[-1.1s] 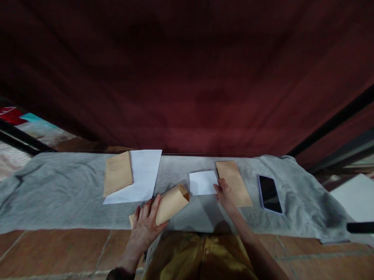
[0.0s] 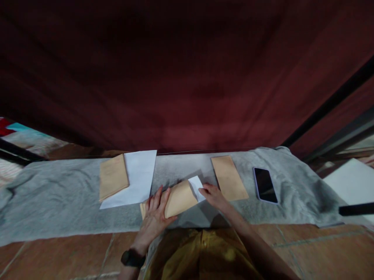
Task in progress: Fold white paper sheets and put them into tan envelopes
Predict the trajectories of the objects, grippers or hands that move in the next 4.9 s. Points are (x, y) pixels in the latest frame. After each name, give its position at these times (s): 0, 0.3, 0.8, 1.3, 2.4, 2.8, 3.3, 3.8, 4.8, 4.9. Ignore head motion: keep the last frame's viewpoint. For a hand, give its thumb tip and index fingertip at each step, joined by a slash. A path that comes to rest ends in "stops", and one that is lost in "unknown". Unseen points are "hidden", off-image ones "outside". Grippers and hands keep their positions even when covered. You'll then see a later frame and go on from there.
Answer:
tan envelope: (172, 201) (178, 199) (180, 199) (182, 197) (185, 184) stops
left hand: (172, 213)/(168, 190) (177, 213)/(175, 188) (178, 211)/(177, 187) (179, 209)/(179, 186) (183, 201)/(181, 191) (177, 195)/(176, 185) (193, 175)/(192, 165) (195, 185)/(195, 174) (189, 209)/(193, 199) (189, 209)/(193, 199)
right hand: (200, 190)/(203, 196) (198, 195)/(197, 200) (202, 192)/(199, 187) (202, 193)/(202, 194) (204, 199)/(201, 192) (196, 204)/(190, 195) (195, 203)/(190, 194) (195, 202)/(190, 195) (188, 176)/(186, 168) (188, 179)/(187, 169)

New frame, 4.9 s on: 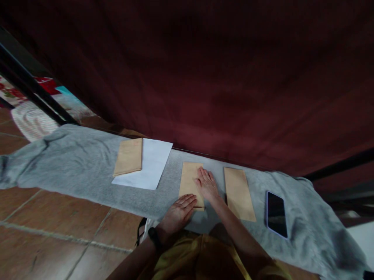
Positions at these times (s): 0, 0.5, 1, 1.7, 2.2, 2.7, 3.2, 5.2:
tan envelope: (192, 185) (192, 184) (192, 185) (192, 185) (192, 185) (192, 185) (192, 184) (201, 186)
left hand: (192, 210)/(198, 202) (193, 204)/(199, 199) (199, 186)/(201, 176) (202, 185)/(204, 175) (196, 203)/(201, 192) (187, 211)/(193, 205) (185, 209)/(192, 204) (191, 206)/(188, 193)
right hand: (197, 180)/(198, 171) (199, 195)/(198, 183) (201, 208)/(196, 198) (201, 208)/(196, 199) (201, 208)/(196, 198) (201, 207)/(197, 198) (192, 220)/(188, 208) (208, 212)/(202, 217)

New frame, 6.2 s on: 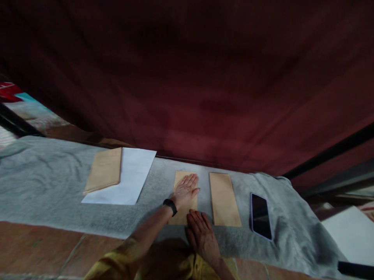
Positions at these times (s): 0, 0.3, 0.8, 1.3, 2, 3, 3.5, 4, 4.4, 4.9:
left hand: (199, 190)/(198, 179) (196, 205)/(199, 192) (193, 242)/(199, 223) (193, 248)/(200, 229) (193, 248)/(199, 231) (194, 201)/(196, 189) (198, 189)/(199, 179) (197, 198)/(198, 186) (196, 206)/(199, 193) (194, 217)/(199, 203)
right hand: (191, 230)/(187, 217) (196, 230)/(188, 221) (189, 212)/(185, 201) (185, 186)/(184, 176) (186, 211)/(183, 196) (195, 235)/(186, 224) (195, 236)/(187, 223) (195, 235)/(187, 224) (199, 235)/(188, 225) (200, 237)/(190, 227)

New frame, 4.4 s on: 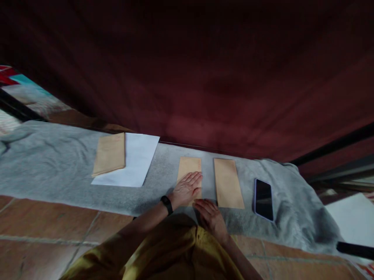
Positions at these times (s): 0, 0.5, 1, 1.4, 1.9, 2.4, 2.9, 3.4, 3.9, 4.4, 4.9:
left hand: (200, 189)/(203, 177) (198, 199)/(203, 187) (193, 218)/(199, 200) (189, 223)/(193, 203) (180, 224)/(183, 203) (180, 214)/(181, 196) (188, 193)/(192, 178) (182, 190)/(180, 176) (186, 185)/(185, 172) (190, 175)/(193, 165) (191, 171)/(194, 161)
right hand: (202, 215)/(192, 206) (203, 216)/(194, 207) (204, 216)/(195, 209) (193, 212)/(190, 197) (193, 216)/(195, 198) (197, 213)/(199, 197) (190, 195)/(192, 181) (193, 193)/(200, 180) (194, 189)/(197, 176) (193, 174)/(194, 166) (194, 169)/(196, 161)

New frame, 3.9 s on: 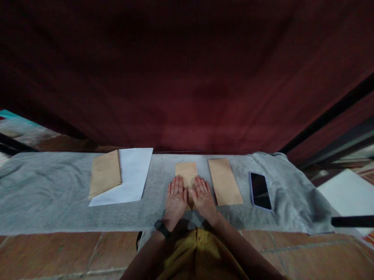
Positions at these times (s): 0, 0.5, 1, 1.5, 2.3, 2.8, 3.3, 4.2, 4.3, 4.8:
left hand: (184, 191)/(182, 178) (187, 180)/(189, 170) (188, 176)/(189, 166) (190, 176)/(191, 167) (192, 179)/(195, 170) (194, 194)/(198, 184) (194, 216)/(198, 199) (187, 228)/(191, 213) stops
right hand: (193, 192)/(194, 180) (190, 179)/(190, 171) (190, 173)/(191, 166) (191, 183)/(191, 175) (193, 205)/(191, 194) (199, 202)/(193, 200) (202, 202)/(195, 203) (191, 204)/(187, 193) (191, 194)/(188, 184) (190, 206)/(190, 191)

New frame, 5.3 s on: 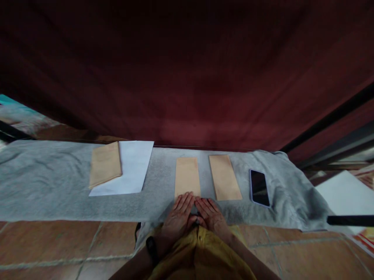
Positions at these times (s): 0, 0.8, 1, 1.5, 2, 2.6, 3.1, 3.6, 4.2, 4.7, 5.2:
tan envelope: (188, 180) (187, 179) (187, 180) (187, 180) (177, 168) (181, 180) (185, 175) stops
left hand: (196, 217)/(195, 198) (202, 183)/(200, 169) (199, 199)/(198, 183) (190, 201)/(199, 191) (171, 172)/(176, 172) (177, 199)/(181, 197) (183, 196)/(187, 197) (195, 184)/(195, 174) (198, 175)/(199, 167) (193, 186)/(194, 180) (184, 211)/(185, 194)
right hand: (197, 218)/(194, 203) (203, 212)/(197, 200) (204, 210)/(200, 196) (204, 205)/(200, 194) (199, 199)/(195, 187) (198, 205)/(193, 193) (188, 210)/(187, 194) (190, 209)/(187, 195) (193, 207)/(187, 196) stops

